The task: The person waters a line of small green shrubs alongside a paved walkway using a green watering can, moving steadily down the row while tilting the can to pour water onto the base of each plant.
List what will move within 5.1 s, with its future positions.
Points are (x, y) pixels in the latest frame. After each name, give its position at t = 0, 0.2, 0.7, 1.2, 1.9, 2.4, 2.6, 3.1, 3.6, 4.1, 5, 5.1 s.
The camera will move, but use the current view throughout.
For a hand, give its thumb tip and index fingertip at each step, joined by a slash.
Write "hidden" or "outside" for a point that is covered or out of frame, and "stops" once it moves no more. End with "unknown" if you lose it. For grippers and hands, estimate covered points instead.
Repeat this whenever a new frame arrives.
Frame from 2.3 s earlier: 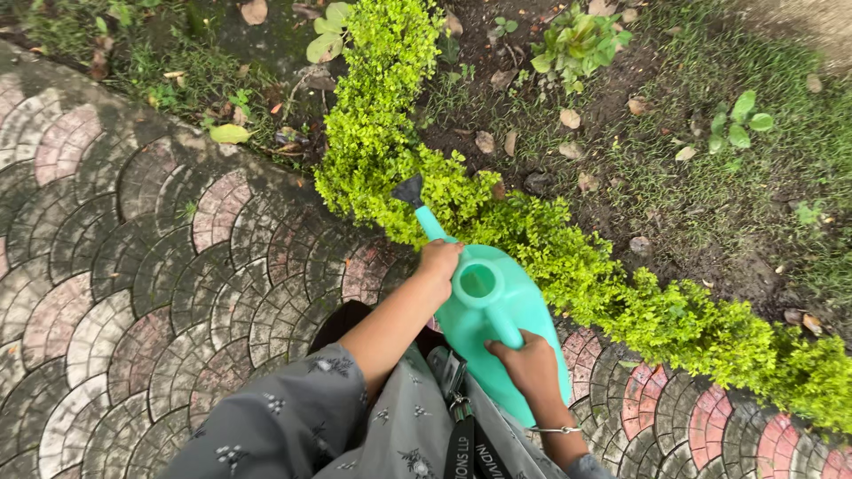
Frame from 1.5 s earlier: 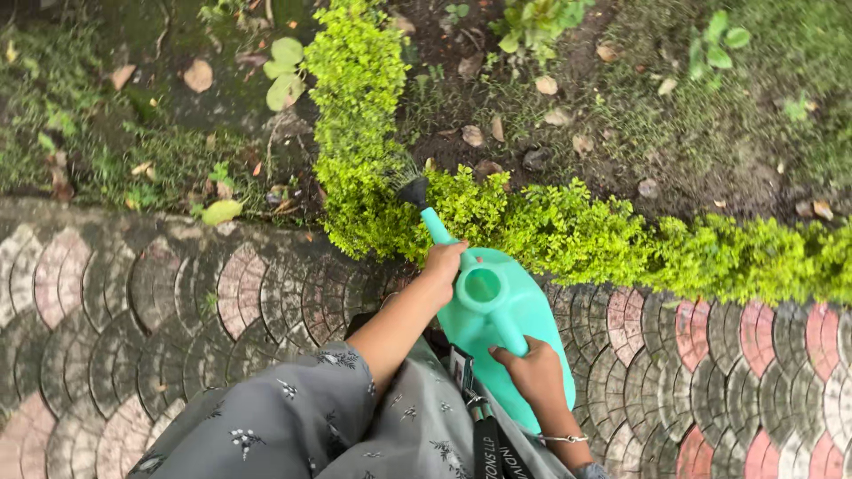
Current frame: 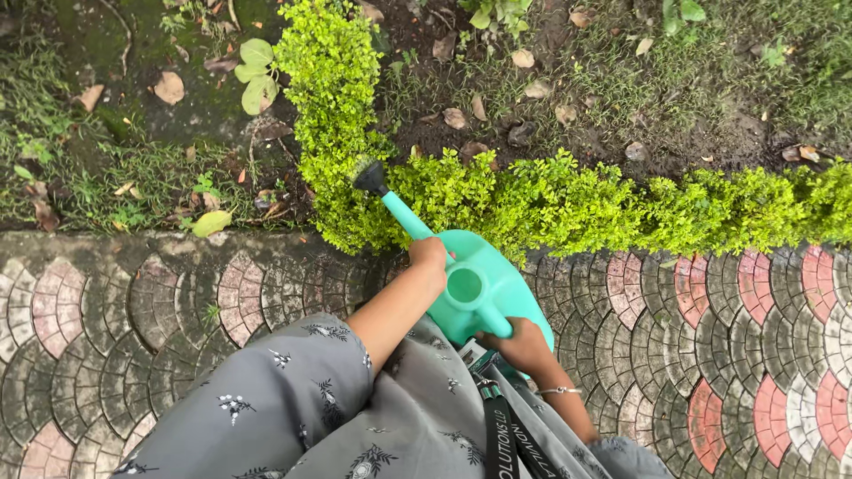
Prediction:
green watering can: (477, 286) (474, 295) (469, 272) (505, 305) (562, 277) (655, 287) (642, 276) (654, 255) (757, 254) (722, 247) (701, 248) (701, 245)
left hand: (435, 241)/(438, 241) (438, 250)/(437, 248) (427, 228)/(431, 229) (469, 252)/(469, 252) (520, 235)/(497, 238) (601, 257)/(596, 255) (580, 248)/(577, 249) (582, 226)/(593, 223) (697, 225)/(683, 228) (667, 215)/(644, 222) (654, 219)/(620, 229) (659, 217)/(618, 227)
right hand: (478, 339)/(494, 337) (475, 348)/(491, 343) (480, 321)/(493, 317) (507, 349)/(522, 349) (607, 321)/(614, 315) (713, 326)/(713, 315) (704, 307)/(701, 296) (721, 285)/(715, 273) (820, 287)/(810, 272) (775, 268)/(767, 257) (756, 268)/(745, 258) (757, 268)/(747, 260)

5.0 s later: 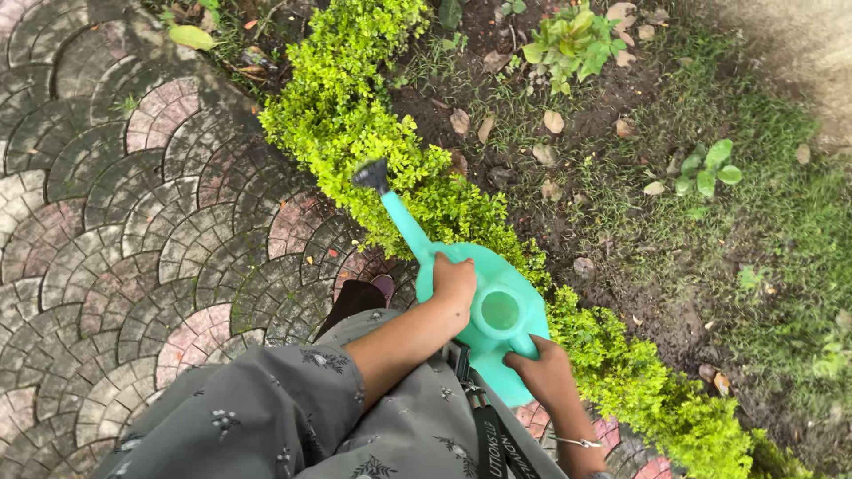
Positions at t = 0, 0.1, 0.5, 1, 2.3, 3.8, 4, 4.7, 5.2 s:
green watering can: (487, 314) (488, 311) (547, 364) (540, 351) (564, 354) (615, 401) (634, 414) (605, 378) (619, 397)
left hand: (470, 260)/(447, 255) (473, 259)/(444, 251) (526, 307)/(501, 302) (517, 295)/(490, 288) (559, 309)/(513, 294) (600, 348)/(568, 337) (609, 359)/(588, 356) (589, 334)/(557, 319) (593, 346)/(575, 342)
right hand: (508, 359)/(514, 350) (510, 361)/(515, 354) (573, 409)/(577, 397) (559, 388)/(566, 376) (592, 397)/(592, 386) (640, 441)/(643, 429) (660, 458)/(661, 445) (633, 422)/(631, 411) (649, 440)/(651, 431)

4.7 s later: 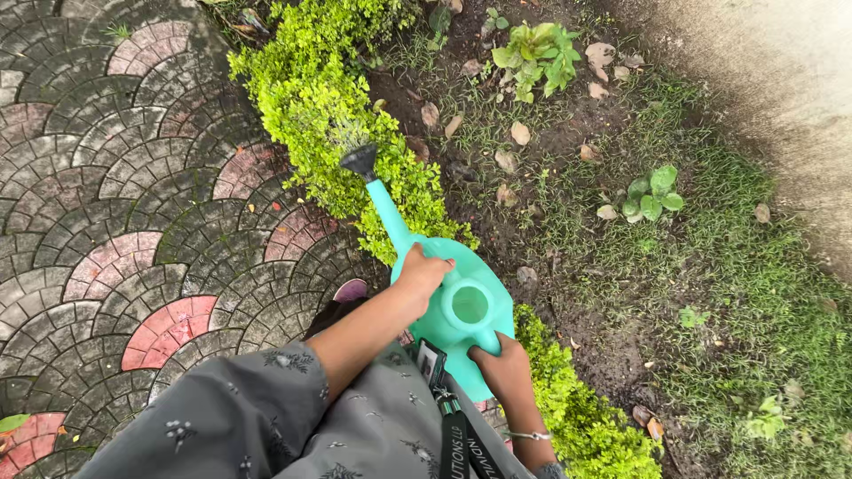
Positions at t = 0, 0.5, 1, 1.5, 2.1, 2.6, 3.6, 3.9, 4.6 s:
green watering can: (459, 309) (479, 342) (456, 297) (489, 346) (481, 328) (527, 405) (521, 393) (503, 383) (578, 462)
left hand: (452, 261)/(431, 250) (469, 292)/(456, 290) (448, 252)/(426, 238) (480, 298)/(469, 295) (487, 286)/(466, 277) (520, 346)/(505, 344) (525, 355)/(507, 329) (494, 327)/(458, 309) (575, 419)/(558, 384)
right hand: (473, 352)/(479, 347) (490, 378)/(498, 376) (471, 340)/(477, 331) (501, 382)/(510, 379) (496, 378)/(503, 374) (538, 443)/(549, 437) (528, 430)/(546, 418) (517, 417)/(539, 400) outside

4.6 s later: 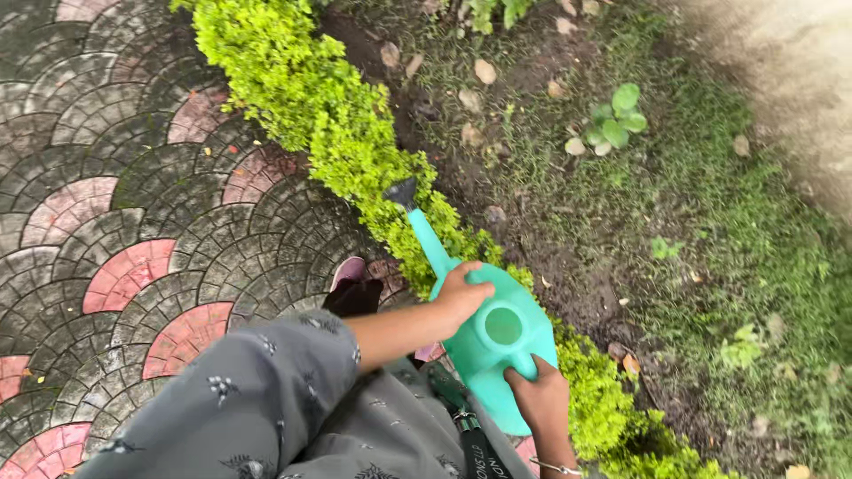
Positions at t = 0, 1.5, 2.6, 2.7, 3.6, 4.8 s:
green watering can: (497, 333) (517, 352) (496, 312) (487, 305) (551, 410) (595, 467)
left hand: (492, 289)/(481, 264) (509, 305)/(496, 282) (489, 271)/(485, 250) (481, 262)/(472, 238) (525, 367)/(531, 341) (565, 417)/(583, 403)
right hand: (508, 371)/(519, 364) (527, 381)/(537, 375) (503, 339)/(515, 336) (495, 327)/(511, 323) (565, 449)/(581, 433) outside

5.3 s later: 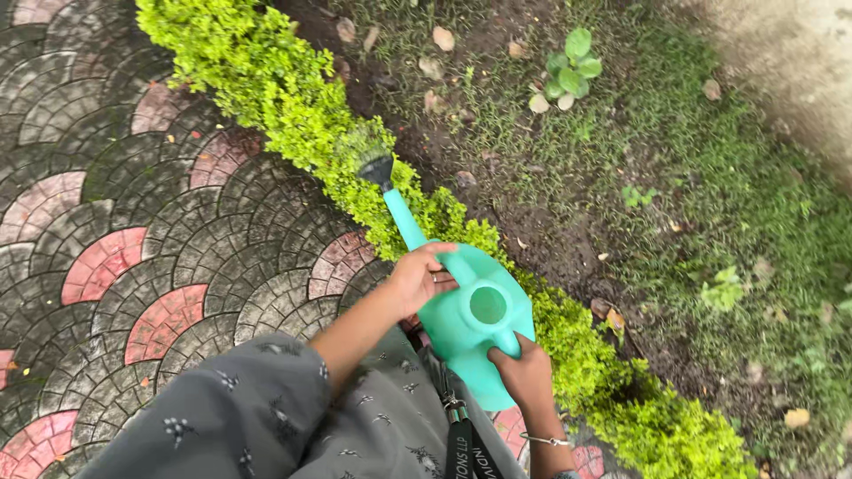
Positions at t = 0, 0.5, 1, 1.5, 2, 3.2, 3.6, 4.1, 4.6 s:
green watering can: (479, 317) (501, 345) (474, 328) (512, 376) (588, 462) (593, 438) (591, 413) outside (669, 475)
left hand: (439, 264)/(455, 248) (481, 286)/(478, 283) (451, 273)/(453, 269) (503, 319)/(475, 308) (572, 399)/(554, 397) (584, 381)/(569, 379) (577, 354)/(535, 338) (657, 431)/(630, 423) (592, 370)/(604, 390)
right hand: (492, 352)/(500, 343) (511, 379)/(520, 371) (486, 362)/(496, 354) (528, 417)/(538, 412) outside outside/(622, 467) (618, 460)/(618, 446) outside outside

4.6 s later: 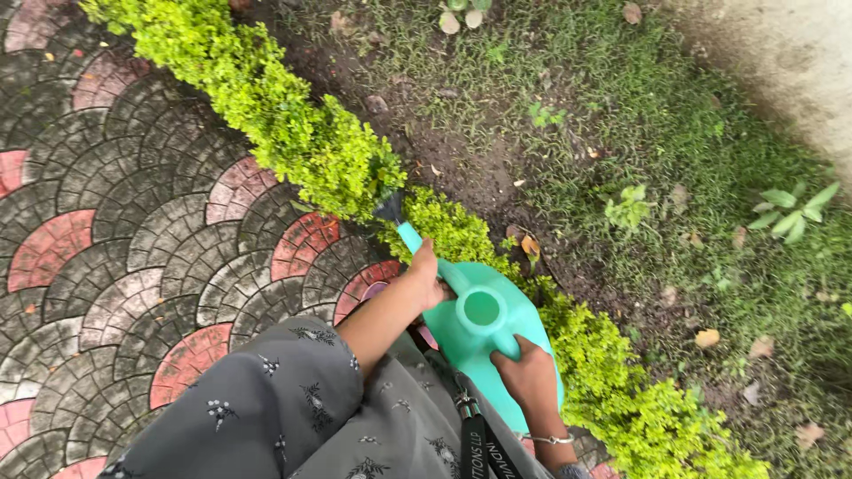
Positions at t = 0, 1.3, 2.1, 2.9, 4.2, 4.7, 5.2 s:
green watering can: (486, 330) (496, 334) (586, 410) (543, 361) (572, 389) (551, 382) (460, 294)
left hand: (426, 240)/(446, 266) (499, 289)/(491, 276) (573, 359)/(564, 339) (535, 324)/(520, 301) (561, 349)/(550, 329) (539, 335)/(532, 328) (446, 252)/(440, 236)
right hand: (495, 355)/(508, 350) (517, 373)/(523, 364) (606, 449)/(613, 436) (566, 402)/(571, 391) (592, 434)/(597, 420) (571, 421)/(580, 410) (473, 329)/(485, 315)

